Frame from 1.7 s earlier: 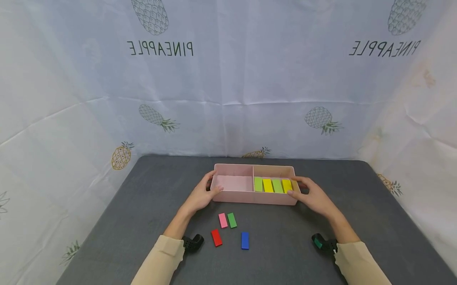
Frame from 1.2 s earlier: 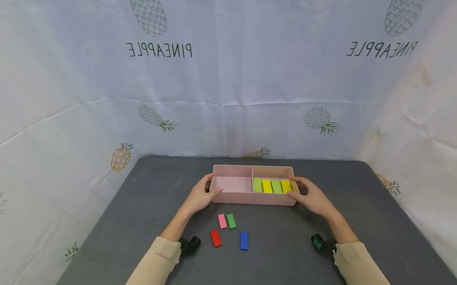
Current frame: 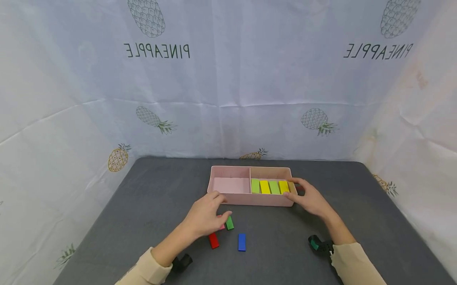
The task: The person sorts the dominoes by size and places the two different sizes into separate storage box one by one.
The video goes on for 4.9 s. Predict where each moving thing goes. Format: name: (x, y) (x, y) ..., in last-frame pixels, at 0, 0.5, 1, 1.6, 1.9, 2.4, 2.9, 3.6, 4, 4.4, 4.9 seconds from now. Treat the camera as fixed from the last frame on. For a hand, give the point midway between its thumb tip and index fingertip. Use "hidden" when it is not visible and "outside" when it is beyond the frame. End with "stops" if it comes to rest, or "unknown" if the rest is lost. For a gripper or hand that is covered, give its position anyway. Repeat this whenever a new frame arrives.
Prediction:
small dark green domino: (229, 222) (229, 222) (230, 223) (233, 220) (235, 213) (237, 197) (239, 184) (242, 179) (244, 180) (245, 185) (246, 185)
left hand: (228, 212) (233, 222) (233, 226) (236, 222) (238, 217) (239, 200) (242, 186) (246, 179) (248, 183) (249, 181) (243, 177)

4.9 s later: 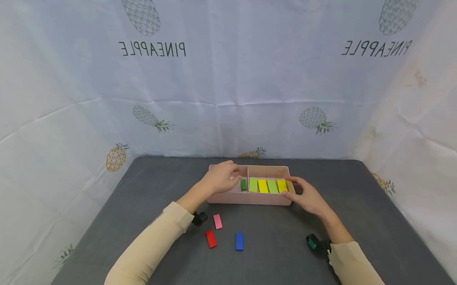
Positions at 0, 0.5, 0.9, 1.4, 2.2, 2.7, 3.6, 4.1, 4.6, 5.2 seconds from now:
small pink domino: (218, 222) (218, 222) (218, 222) (218, 222) (218, 223) (222, 220) (233, 214) (233, 206) (233, 197) (233, 184)
left hand: (241, 176) (234, 185) (227, 197) (220, 215) (221, 226) (224, 224) (235, 219) (235, 210) (236, 199) (236, 186)

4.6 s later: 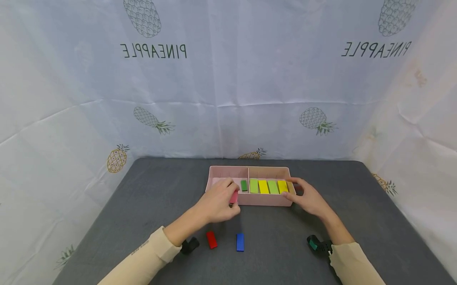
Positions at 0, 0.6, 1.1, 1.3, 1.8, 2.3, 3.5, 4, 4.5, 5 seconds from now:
small pink domino: (233, 197) (234, 184) (236, 178) (236, 177) (237, 180) (237, 183) stops
left hand: (236, 200) (236, 187) (238, 180) (238, 179) (239, 182) (240, 183) (238, 181) (245, 196) (250, 211) (250, 227)

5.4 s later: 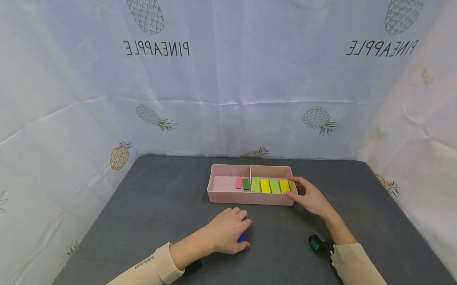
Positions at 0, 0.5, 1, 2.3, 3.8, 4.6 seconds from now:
small blue domino: (242, 239) (242, 242) (236, 234) (224, 194) (231, 179) (231, 184)
left hand: (249, 238) (247, 247) (239, 236) (228, 196) (233, 182) (234, 180)

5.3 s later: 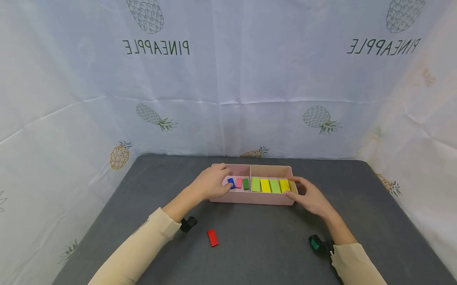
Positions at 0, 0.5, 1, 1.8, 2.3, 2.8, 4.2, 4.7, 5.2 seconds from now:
small red domino: (213, 237) (213, 237) (213, 237) (213, 237) (213, 238) (213, 232) (222, 200) (222, 187) (224, 180)
left hand: (232, 182) (227, 192) (224, 204) (217, 232) (215, 242) (215, 235) (224, 204) (224, 191) (227, 184)

